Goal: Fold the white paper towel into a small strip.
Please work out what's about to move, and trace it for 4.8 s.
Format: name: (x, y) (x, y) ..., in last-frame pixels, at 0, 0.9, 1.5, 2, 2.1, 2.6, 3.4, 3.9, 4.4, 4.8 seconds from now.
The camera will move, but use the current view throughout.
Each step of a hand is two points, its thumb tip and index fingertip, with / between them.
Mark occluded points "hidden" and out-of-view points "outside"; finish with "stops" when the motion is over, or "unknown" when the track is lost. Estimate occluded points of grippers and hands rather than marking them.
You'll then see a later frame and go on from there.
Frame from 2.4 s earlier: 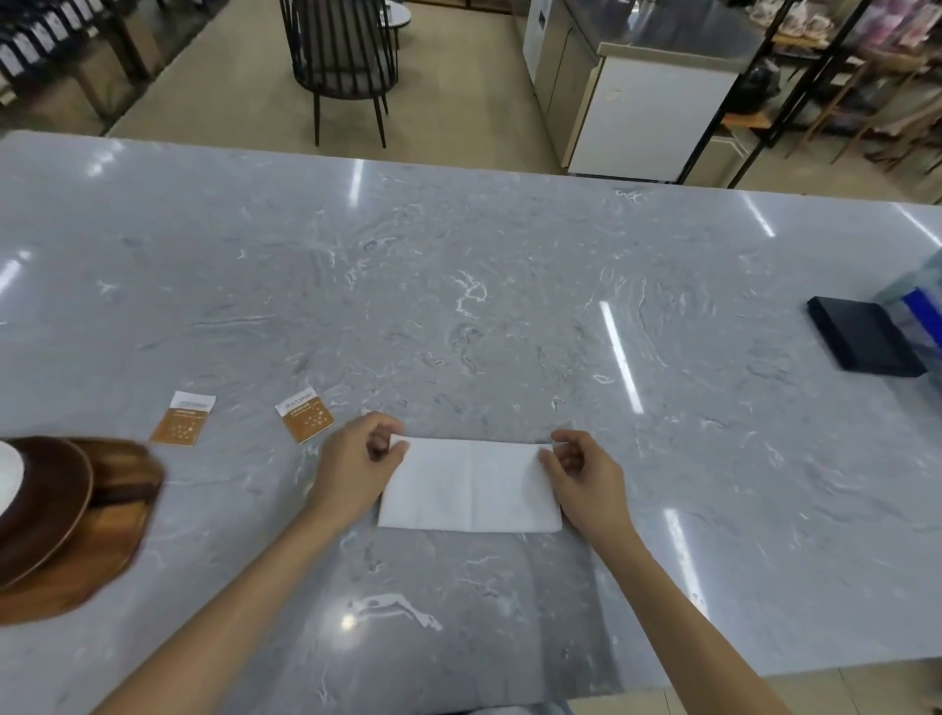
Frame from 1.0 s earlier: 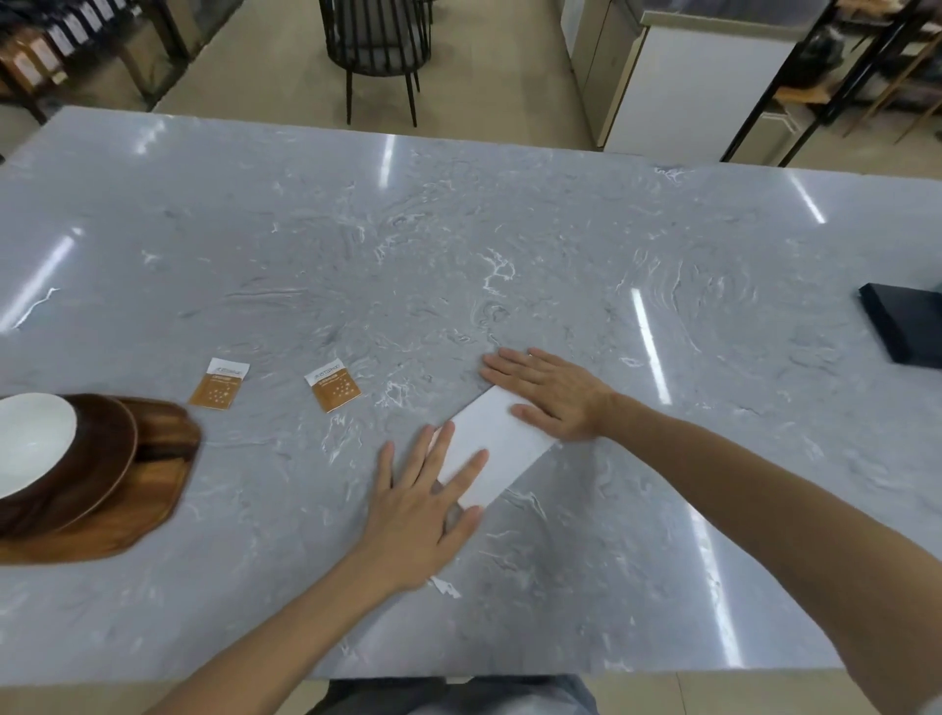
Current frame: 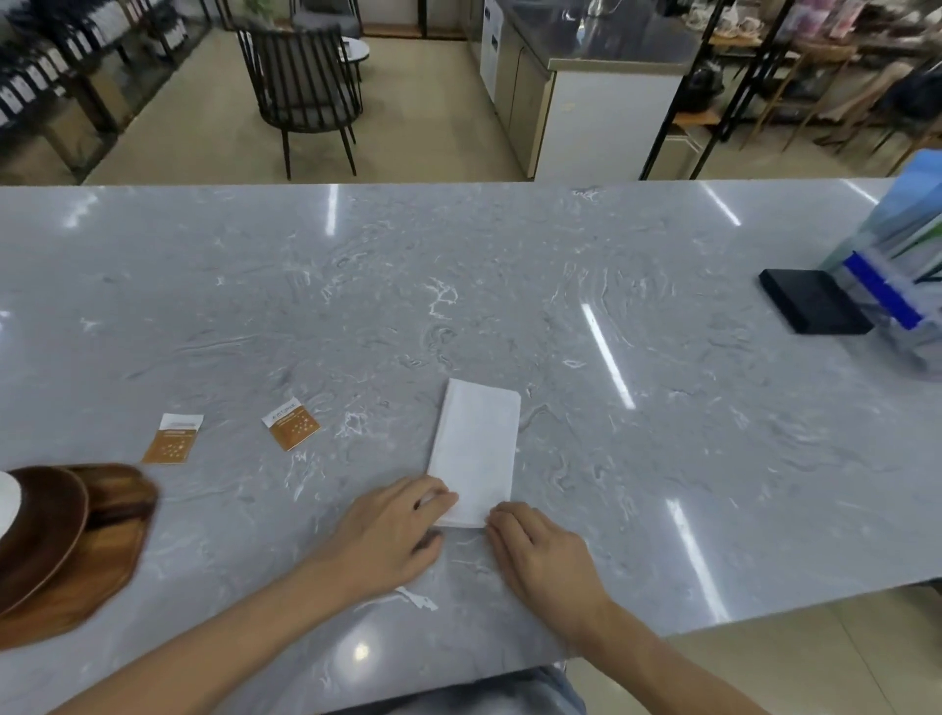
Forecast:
white paper towel: (474, 453) (485, 432) (485, 425) stops
left hand: (439, 542)/(451, 504) (447, 455)/(454, 453) (452, 435)/(442, 448) (477, 417)/(470, 380) (477, 422)/(471, 383) (477, 431)/(470, 383) (459, 427)/(470, 422) (460, 399)/(469, 378) (470, 411)/(463, 381) (469, 408)/(460, 369)
right hand: (498, 543)/(498, 532) (517, 456)/(509, 451) (516, 428)/(525, 418) (492, 422)/(503, 384) (492, 426)/(503, 389) (488, 431)/(506, 386) (509, 452)/(507, 432) (517, 406)/(507, 397) (501, 421)/(522, 393) (499, 418)/(525, 388)

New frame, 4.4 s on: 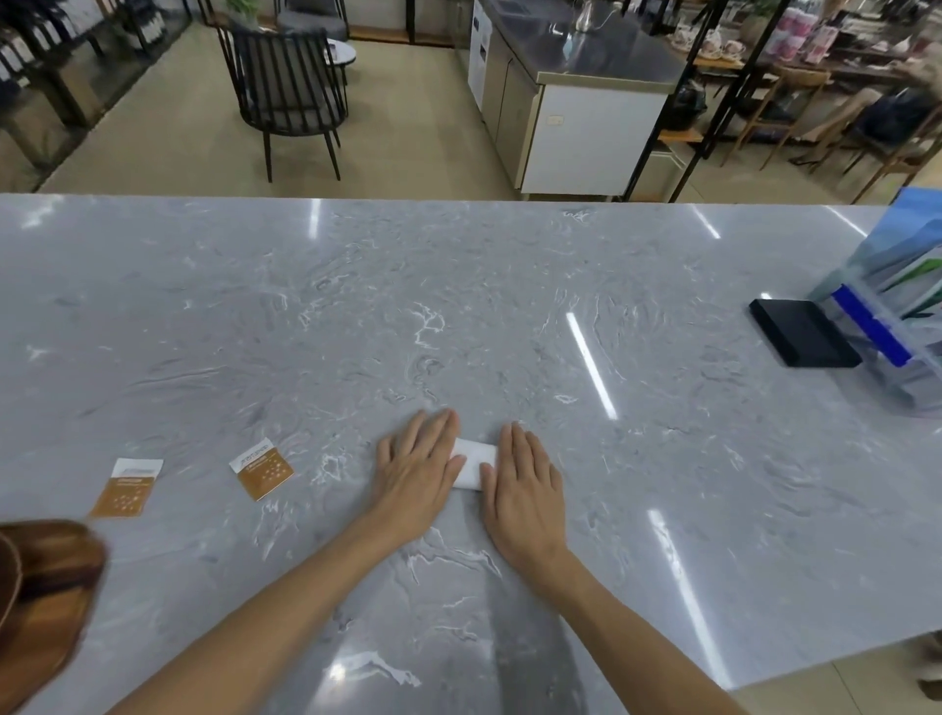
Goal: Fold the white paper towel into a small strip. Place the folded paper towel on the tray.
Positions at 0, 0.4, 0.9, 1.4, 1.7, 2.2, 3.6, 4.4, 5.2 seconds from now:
white paper towel: (474, 463) (473, 461) (470, 458) (439, 468) (411, 518) outside outside outside outside
left hand: (457, 456)/(450, 419) (456, 450)/(447, 406) (450, 447)/(437, 405) (415, 450)/(424, 426) (383, 507)/(393, 485) outside/(291, 660) outside outside outside
right hand: (490, 465)/(512, 433) (488, 462)/(516, 428) (483, 451)/(493, 459) (468, 463)/(471, 449) (450, 511)/(452, 487) outside/(374, 691) outside outside outside

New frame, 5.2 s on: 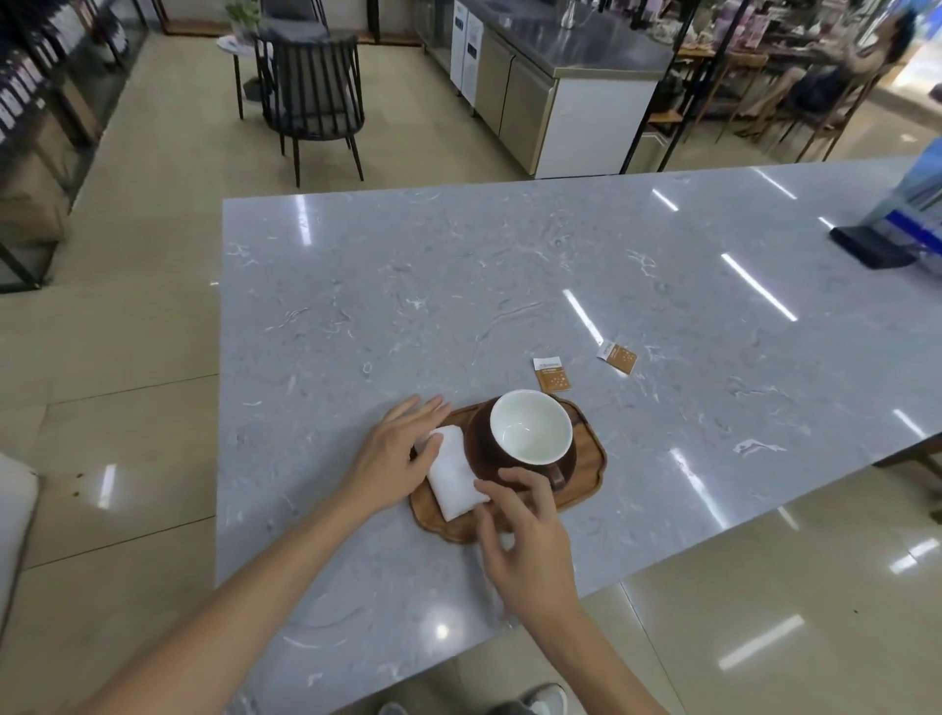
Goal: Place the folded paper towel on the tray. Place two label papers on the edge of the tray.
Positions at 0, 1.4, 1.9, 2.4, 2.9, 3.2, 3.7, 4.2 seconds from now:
white paper towel: (455, 472) (508, 454) stops
orange and white label paper: (551, 374) (556, 360) (604, 339) (634, 374) (624, 397) (641, 403) (647, 434) (599, 443)
orange and white label paper: (618, 357) (618, 357) (617, 357) (615, 357) (646, 362) (668, 391) (658, 426) (606, 438)
left hand: (436, 437)/(446, 404) (548, 358)/(542, 356) (608, 341)/(611, 329) (639, 373)/(644, 362) (631, 396)/(626, 384) (651, 396)/(649, 385) (657, 442)/(643, 426) (611, 464)/(602, 452)
right hand: (479, 512)/(476, 487) (569, 349)/(568, 349) (630, 342)/(624, 336) (623, 357)/(621, 338) (650, 361)/(645, 356) (677, 391)/(672, 386) (664, 411)/(652, 401) (604, 422)/(600, 420)

